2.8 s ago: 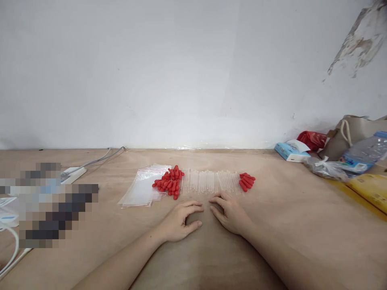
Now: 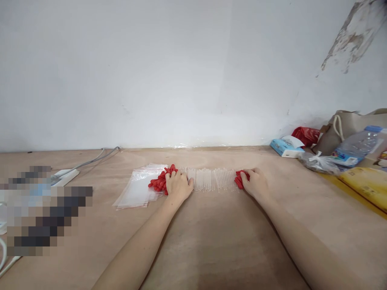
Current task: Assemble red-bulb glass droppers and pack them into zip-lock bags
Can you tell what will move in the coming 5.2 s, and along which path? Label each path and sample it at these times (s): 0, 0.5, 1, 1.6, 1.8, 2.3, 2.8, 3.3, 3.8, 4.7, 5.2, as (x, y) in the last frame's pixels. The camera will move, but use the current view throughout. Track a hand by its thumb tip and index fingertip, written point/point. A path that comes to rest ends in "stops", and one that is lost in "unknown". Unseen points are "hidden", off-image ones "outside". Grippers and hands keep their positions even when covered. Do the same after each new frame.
red rubber bulb: hidden (244, 172) (240, 171) (210, 196) (211, 198) (210, 202) (210, 204) (209, 207) (222, 187) (245, 170) (245, 170)
clear glass dropper tube: hidden hidden (195, 193) (195, 197) (195, 199) (199, 201) (199, 204) (200, 207) (208, 190) (252, 179) (252, 179)
left hand: (192, 178)/(187, 181) (188, 177)/(185, 183) (189, 195)/(186, 198) (195, 201)/(193, 200) (195, 198)/(192, 201) (196, 201)/(195, 204) (196, 205)/(196, 209) (198, 208)/(198, 212) (198, 204)/(199, 190) (197, 204)/(200, 199) (197, 206)/(199, 202)
right hand: (243, 173)/(241, 173) (243, 172)/(241, 170) (242, 172)/(238, 168) (212, 200)/(206, 196) (213, 201)/(207, 198) (211, 204)/(205, 202) (209, 206)/(204, 206) (206, 210)/(202, 209) (215, 187)/(216, 180) (250, 168)/(248, 168) (238, 171)/(237, 172)

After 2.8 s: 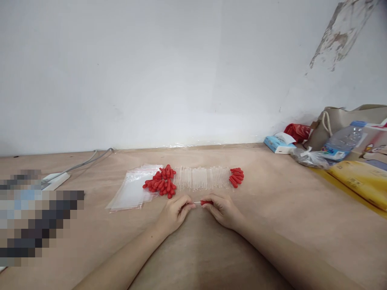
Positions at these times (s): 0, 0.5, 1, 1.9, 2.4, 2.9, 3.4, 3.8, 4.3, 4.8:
red rubber bulb: (206, 203) (205, 206) (218, 185) (239, 167) stops
clear glass dropper tube: (195, 203) (196, 206) (204, 189) (246, 177) stops
red rubber bulb: hidden hidden hidden hidden hidden (239, 164) (218, 178) (214, 186) (206, 196) (206, 199)
clear glass dropper tube: hidden hidden hidden hidden hidden hidden hidden (193, 188) (194, 196) (196, 200)
left hand: (192, 204)/(192, 208) (194, 207)/(194, 211) (194, 204)/(195, 189) (193, 203)/(196, 198) (193, 205)/(195, 202) (190, 177)/(188, 177) (190, 171)/(184, 174) (190, 190)/(189, 192) (189, 201)/(194, 197) (188, 202)/(197, 198)
right hand: (205, 204)/(200, 204) (202, 209)/(198, 208) (211, 186)/(211, 179) (245, 165)/(243, 166) (234, 169)/(233, 170) (240, 162)/(238, 161) (215, 178)/(212, 172) (211, 188)/(207, 184) (205, 199)/(198, 194) (206, 201)/(200, 201)

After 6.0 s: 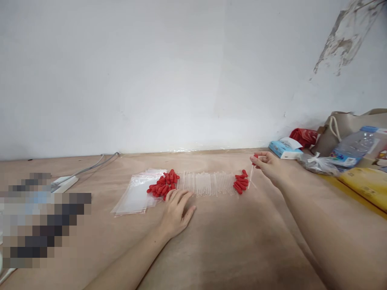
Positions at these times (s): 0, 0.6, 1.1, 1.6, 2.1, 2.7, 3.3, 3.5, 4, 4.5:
red rubber bulb: (256, 157) (249, 170) (242, 172) hidden hidden hidden hidden hidden hidden hidden
clear glass dropper tube: (252, 172) (254, 183) hidden hidden hidden hidden hidden hidden hidden hidden
red rubber bulb: hidden hidden hidden hidden hidden (238, 171) (207, 198) (207, 199) (208, 204) (208, 209)
clear glass dropper tube: hidden hidden hidden hidden hidden (191, 194) (195, 198) (195, 199) (198, 205) (199, 208)
left hand: (193, 205)/(194, 194) (192, 206)/(195, 201) (191, 194)/(191, 191) (197, 179)/(194, 182) (196, 177)/(193, 180) (187, 200)/(191, 195) (189, 202)/(193, 200) (190, 202)/(194, 201) (188, 207)/(198, 203) (192, 210)/(200, 207)
right hand: (250, 157)/(251, 155) (245, 168)/(244, 171) (241, 173)/(242, 176) (242, 174)/(243, 178) (241, 171)/(242, 176) (241, 170)/(241, 170) (209, 202)/(203, 201) (209, 202)/(205, 200) (207, 207)/(202, 207) (206, 211)/(202, 211)

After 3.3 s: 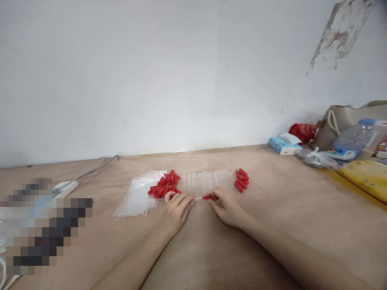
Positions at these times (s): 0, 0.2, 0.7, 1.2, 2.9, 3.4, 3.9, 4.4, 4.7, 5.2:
red rubber bulb: (208, 197) (208, 198) (210, 203) (210, 208) (244, 172) hidden hidden hidden hidden hidden
clear glass dropper tube: (197, 198) (197, 199) (199, 204) (201, 208) (252, 183) hidden hidden hidden hidden hidden
red rubber bulb: hidden hidden hidden hidden hidden hidden (238, 169) (216, 199) (214, 204) (213, 206)
left hand: (191, 202)/(194, 200) (191, 202)/(195, 201) (190, 207)/(200, 202) (194, 210)/(201, 207) (198, 208)/(201, 203) (196, 186)/(194, 186) (203, 180)/(197, 181) (196, 202)/(196, 201) (196, 209)/(200, 205) (194, 210)/(201, 206)
right hand: (211, 201)/(205, 200) (211, 201)/(206, 200) (208, 206)/(204, 207) (208, 211)/(203, 210) (243, 173)/(247, 174) (243, 184)/(245, 182) (237, 173)/(235, 170) (217, 199)/(212, 197) (213, 208)/(209, 205) (212, 209)/(208, 207)

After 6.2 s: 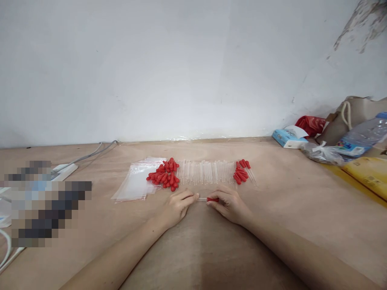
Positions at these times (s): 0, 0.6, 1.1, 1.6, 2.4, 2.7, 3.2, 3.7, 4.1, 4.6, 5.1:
red rubber bulb: (212, 199) (211, 199) (221, 179) (246, 160) hidden hidden hidden hidden hidden hidden hidden
clear glass dropper tube: (201, 199) (201, 199) (204, 186) (252, 173) hidden hidden hidden hidden hidden hidden hidden
red rubber bulb: hidden hidden hidden hidden (243, 164) (224, 179) (229, 172) (224, 181) (216, 190) (214, 193) (215, 197)
clear glass dropper tube: hidden hidden hidden hidden hidden hidden hidden (202, 164) (199, 188) (203, 193) (204, 196)
left hand: (192, 201)/(201, 198) (194, 202)/(202, 199) (195, 196)/(196, 180) (194, 196)/(198, 191) (197, 178)/(194, 177) (203, 169)/(195, 170) (202, 168)/(195, 168) (199, 169)/(197, 170) (188, 192)/(196, 189) (191, 194)/(200, 191) (193, 197)/(203, 194)
right hand: (210, 202)/(209, 202) (209, 203)/(206, 202) (217, 179)/(219, 172) (241, 158)/(243, 158) (238, 164)/(238, 164) (223, 178)/(221, 178) (228, 174)/(224, 172) (222, 183)/(219, 180) (216, 192)/(210, 189) (216, 196)/(208, 192) (216, 198)/(209, 198)

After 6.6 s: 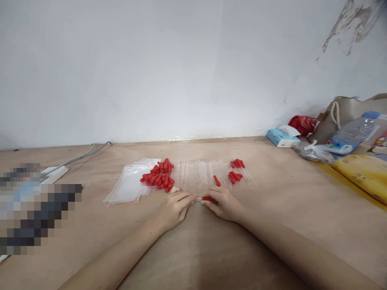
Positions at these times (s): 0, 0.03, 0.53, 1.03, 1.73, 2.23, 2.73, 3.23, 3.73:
red rubber bulb: (207, 198) (207, 199) (244, 144) (245, 159) (244, 161) stops
clear glass dropper tube: (198, 199) (198, 199) (230, 157) (250, 173) hidden hidden hidden (249, 174) (249, 174)
red rubber bulb: (217, 180) (217, 180) (217, 180) (217, 180) (216, 178) (216, 174) (215, 170) (209, 192) (207, 196)
left hand: (191, 201)/(199, 198) (191, 201)/(199, 198) (185, 193)/(185, 177) (190, 197)/(193, 193) (192, 179)/(190, 178) (201, 166)/(196, 168) (190, 173)/(190, 174) (186, 195)/(193, 191) (186, 198)/(197, 195)
right hand: (204, 202)/(203, 202) (204, 202)/(202, 202) (240, 146)/(238, 141) (240, 159)/(243, 158) (215, 178)/(223, 182) (217, 174)/(222, 182) (213, 172)/(216, 172) (210, 195)/(204, 193) (208, 198)/(201, 196)

